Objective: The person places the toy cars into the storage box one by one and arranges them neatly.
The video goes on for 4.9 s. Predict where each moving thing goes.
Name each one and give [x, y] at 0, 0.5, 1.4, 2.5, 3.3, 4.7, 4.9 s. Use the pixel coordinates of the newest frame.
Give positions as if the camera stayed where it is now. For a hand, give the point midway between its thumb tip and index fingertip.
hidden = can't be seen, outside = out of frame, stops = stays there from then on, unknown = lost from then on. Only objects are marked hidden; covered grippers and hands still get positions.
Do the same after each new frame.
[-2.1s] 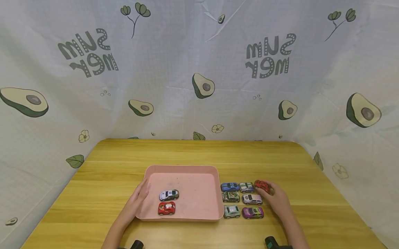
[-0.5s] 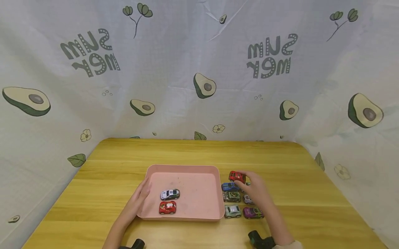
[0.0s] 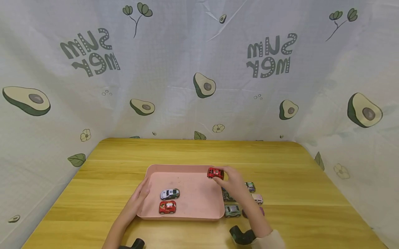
red and black toy car: [216, 173] [195, 176] [173, 179] [171, 184] [171, 180] stops
right hand: [221, 175] [201, 178] [177, 180] [176, 182] [179, 177] [205, 181] [210, 182]

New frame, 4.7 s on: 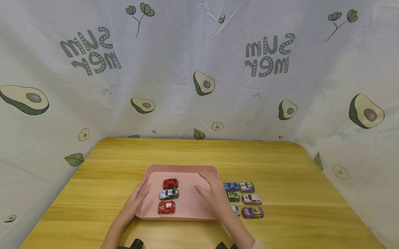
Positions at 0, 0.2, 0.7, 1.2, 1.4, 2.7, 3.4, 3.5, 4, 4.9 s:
right hand: [204, 181] [209, 182] [216, 179] [228, 180] [234, 183] [252, 208] [252, 211] [253, 212] stops

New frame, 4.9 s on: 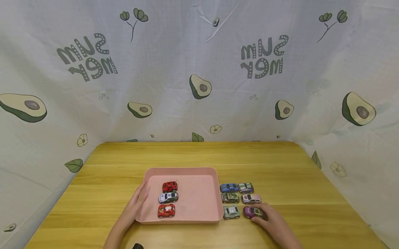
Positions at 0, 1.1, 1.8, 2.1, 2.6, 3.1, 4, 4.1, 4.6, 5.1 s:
purple toy car: [254, 213] [252, 201] [243, 192] [237, 188] [224, 187] [208, 188] [189, 207] [189, 208] stops
right hand: [258, 215] [258, 201] [248, 193] [242, 190] [229, 189] [213, 191] [194, 209] [194, 210] stops

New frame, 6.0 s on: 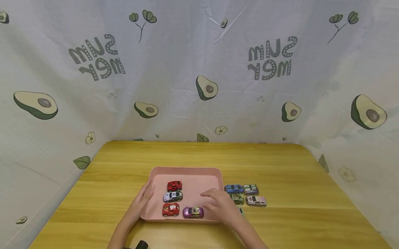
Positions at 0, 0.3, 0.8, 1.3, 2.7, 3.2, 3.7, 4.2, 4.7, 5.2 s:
pink and white toy car: [256, 201] [256, 201] [256, 201] [256, 201] [256, 200] [257, 200] [257, 198] [256, 194] [248, 186] [228, 180]
right hand: [209, 202] [220, 197] [241, 195] [259, 193] [264, 202] [265, 203] [264, 201] [262, 195] [254, 187] [234, 182]

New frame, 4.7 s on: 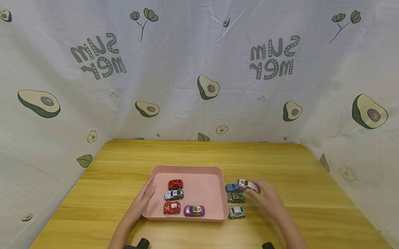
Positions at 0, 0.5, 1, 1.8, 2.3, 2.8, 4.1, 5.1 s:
pink and white toy car: [249, 185] [230, 179] [209, 182] [195, 195] stops
right hand: [255, 187] [235, 181] [214, 185] [200, 196] [200, 198] [199, 200] [208, 190] [253, 178]

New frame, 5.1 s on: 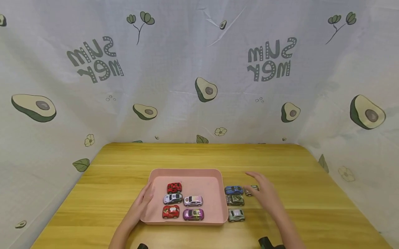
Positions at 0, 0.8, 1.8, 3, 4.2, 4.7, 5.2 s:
white and green toy car: [251, 190] [251, 190] [252, 190] [248, 184] [219, 173] [206, 175] [196, 181]
right hand: [252, 180] [257, 190] [260, 192] [254, 184] [225, 174] [213, 177] [201, 183]

